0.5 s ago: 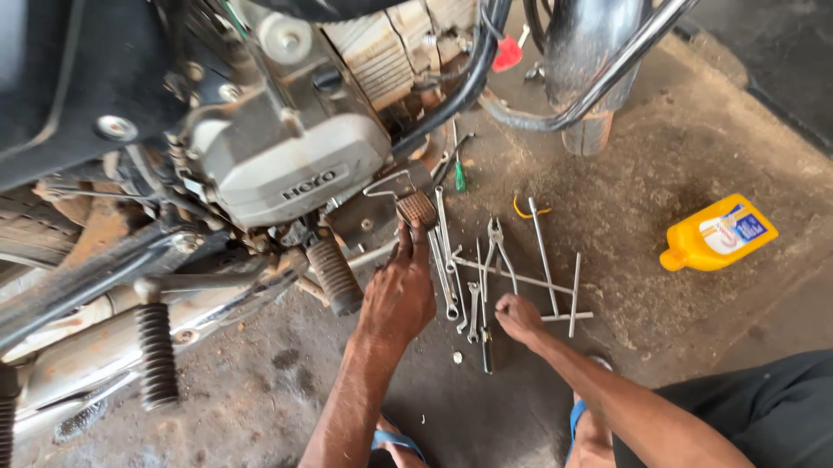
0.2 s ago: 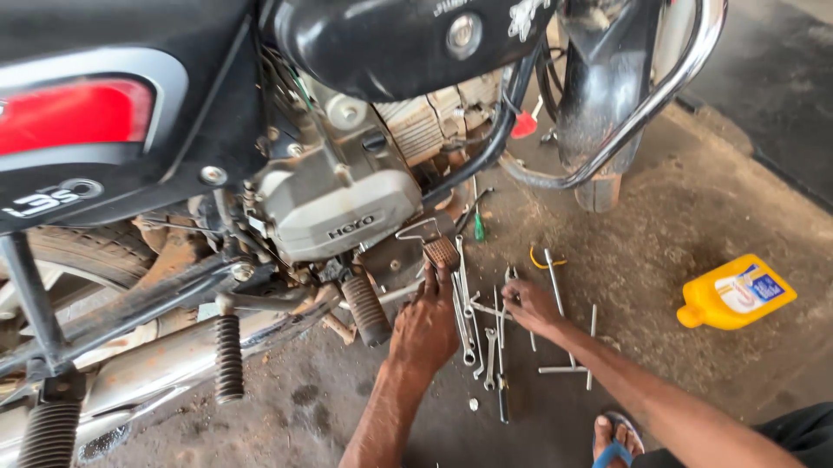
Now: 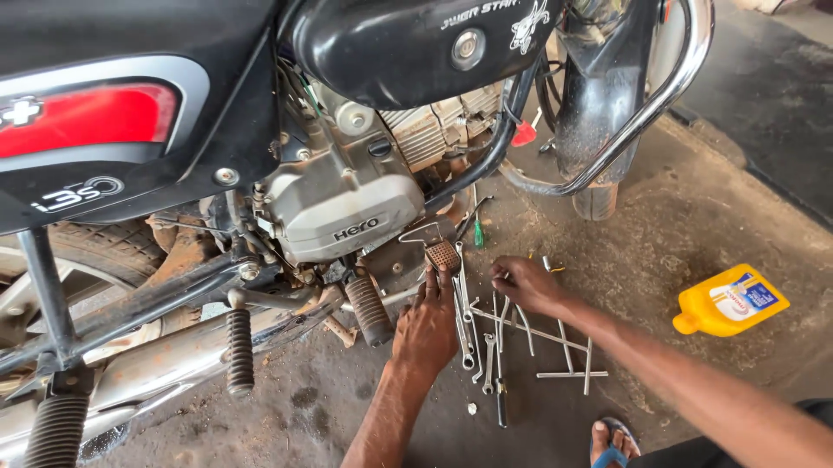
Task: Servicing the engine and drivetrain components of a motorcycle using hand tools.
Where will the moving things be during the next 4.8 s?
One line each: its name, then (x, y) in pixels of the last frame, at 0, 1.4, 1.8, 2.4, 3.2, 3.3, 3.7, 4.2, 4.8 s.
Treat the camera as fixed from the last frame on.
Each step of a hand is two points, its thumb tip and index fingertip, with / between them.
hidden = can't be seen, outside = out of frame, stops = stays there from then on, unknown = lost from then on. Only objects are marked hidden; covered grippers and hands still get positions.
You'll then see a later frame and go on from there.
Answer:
right hand: (495, 282)/(496, 278) (528, 366)/(517, 339) (529, 368)/(521, 342) stops

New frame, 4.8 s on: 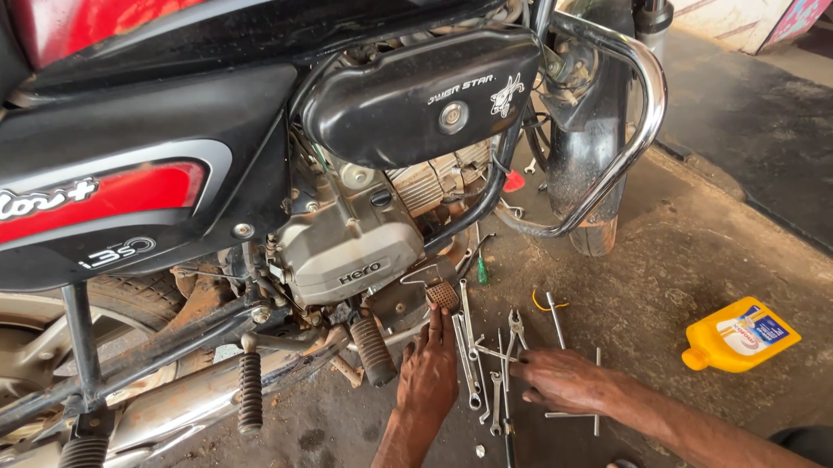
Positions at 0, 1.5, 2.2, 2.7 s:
right hand: (530, 404)/(518, 374) (529, 401)/(518, 372) (525, 380)/(517, 355) (507, 367)/(500, 338)

